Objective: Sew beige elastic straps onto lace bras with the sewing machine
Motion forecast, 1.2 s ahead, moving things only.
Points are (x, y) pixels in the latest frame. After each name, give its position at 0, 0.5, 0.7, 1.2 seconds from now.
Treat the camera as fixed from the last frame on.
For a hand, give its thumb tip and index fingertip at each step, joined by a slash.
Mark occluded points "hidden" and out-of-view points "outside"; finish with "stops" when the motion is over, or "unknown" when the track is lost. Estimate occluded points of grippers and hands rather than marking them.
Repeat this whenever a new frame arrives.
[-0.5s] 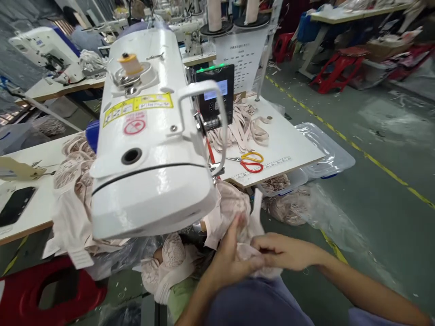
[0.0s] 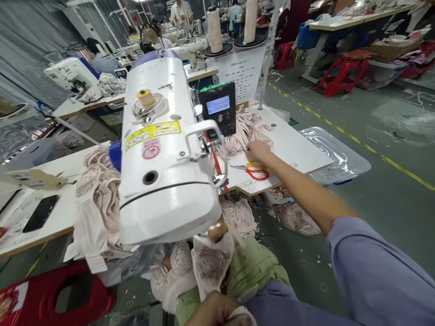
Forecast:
beige lace bra: (212, 267) (231, 322) (232, 313) (222, 301)
beige elastic strap: (245, 145) (247, 166) (242, 182) (223, 249)
left hand: outside (238, 278)/(226, 303) (232, 266)/(221, 288) (224, 259)/(213, 283)
right hand: (246, 153)/(245, 153) (245, 162)/(249, 164) (242, 188)/(249, 186) (217, 266)/(218, 274)

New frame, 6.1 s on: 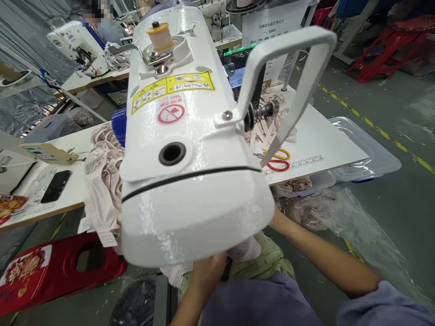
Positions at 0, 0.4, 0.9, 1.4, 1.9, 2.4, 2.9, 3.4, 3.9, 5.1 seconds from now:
beige lace bra: (243, 249) (241, 248) (238, 241) (243, 239) (229, 277) (203, 255) (186, 275) (187, 267) (223, 281) (243, 280)
beige elastic strap: hidden hidden hidden hidden (162, 249) (115, 269) (95, 296) (93, 291) (93, 287) (210, 258)
left hand: (221, 232)/(212, 214) (220, 229)/(209, 212) (207, 228)/(211, 217) (201, 223)/(210, 219) (135, 243)/(138, 256) (64, 251)/(60, 266) (38, 276)/(38, 291) unknown
right hand: (236, 189)/(233, 187) (239, 198)/(236, 195) (241, 198)/(237, 197) (258, 232)/(262, 239) (253, 259)/(261, 270) (266, 226)/(265, 229) (209, 255)/(215, 259) (187, 256)/(186, 244) (250, 260)/(251, 261) (222, 262)/(222, 267)

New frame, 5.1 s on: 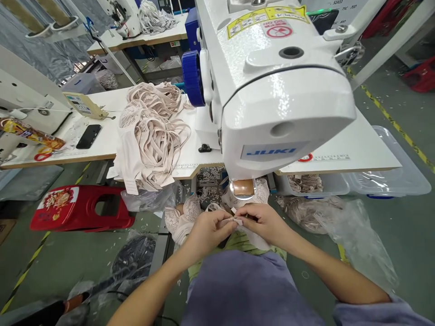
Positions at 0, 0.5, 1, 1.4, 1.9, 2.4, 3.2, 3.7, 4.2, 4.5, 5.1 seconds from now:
beige lace bra: (251, 235) (251, 234) (225, 215) (222, 210) (225, 213) (228, 215) (233, 211) (232, 205) (237, 209) stops
beige elastic strap: (224, 214) (227, 214) (223, 195) (222, 196) hidden hidden hidden hidden hidden hidden hidden
right hand: (236, 218)/(233, 224) (234, 216)/(233, 220) (232, 203)/(232, 204) (233, 215)/(237, 220) (247, 221)/(250, 224) (240, 212)/(234, 213) (250, 222)/(248, 224) (254, 213)/(250, 213) (257, 219)/(258, 215) (253, 219)/(250, 216) (253, 217)/(254, 220)

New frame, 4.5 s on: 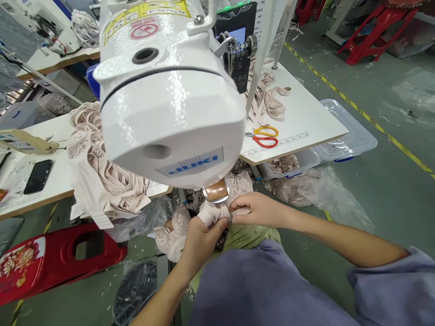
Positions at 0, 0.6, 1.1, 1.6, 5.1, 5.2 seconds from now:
beige lace bra: (213, 216) (215, 216) (216, 216) (197, 203) hidden (202, 214)
left hand: (229, 217)/(228, 227) (232, 214)/(223, 225) (173, 233)/(195, 205) (218, 223)/(219, 199) (220, 206)/(214, 182) (222, 206)/(216, 181)
right hand: (233, 221)/(231, 218) (232, 218)/(235, 221) (232, 213)/(228, 211) (224, 191)/(235, 187) unknown

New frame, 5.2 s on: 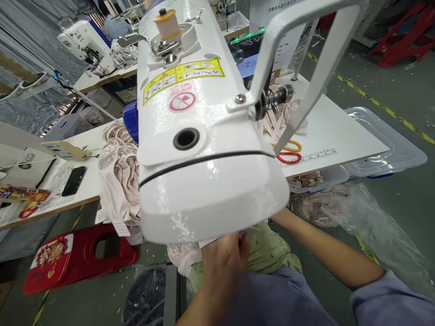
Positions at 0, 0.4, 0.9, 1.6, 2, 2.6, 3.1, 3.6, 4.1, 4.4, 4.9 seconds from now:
beige lace bra: (217, 241) (218, 231) (264, 252) (227, 247) (230, 238) (220, 242) (226, 243) (225, 246) (216, 249) (215, 248) (219, 246)
red and yellow handled scissors: (287, 153) (287, 153) (287, 153) (287, 153) (290, 171) (294, 199) (257, 267) (269, 264) (244, 272) (239, 269) (279, 197)
left hand: (238, 232)/(233, 205) (235, 235)/(215, 216) (267, 290)/(269, 264) (232, 243)/(236, 255) (232, 238)/(230, 255) (221, 235)/(226, 244) (229, 234)/(232, 247) (224, 239)/(226, 249) (220, 239)/(222, 252) (219, 238)/(221, 251) (211, 237)/(218, 246)

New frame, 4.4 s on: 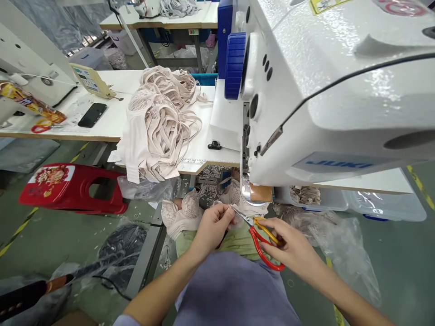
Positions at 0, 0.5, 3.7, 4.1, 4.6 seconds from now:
beige lace bra: (230, 216) (238, 214) (245, 207) (249, 203) (252, 202)
red and yellow handled scissors: (260, 236) (308, 192) (324, 153) stops
left hand: (238, 208)/(234, 221) (236, 203)/(234, 215) (249, 216)/(253, 188) (257, 217)/(259, 187) (257, 220)/(255, 190)
right hand: (263, 238)/(254, 225) (307, 188)/(305, 184) (276, 163)/(271, 161) (278, 172)/(272, 173) (279, 186)/(274, 184)

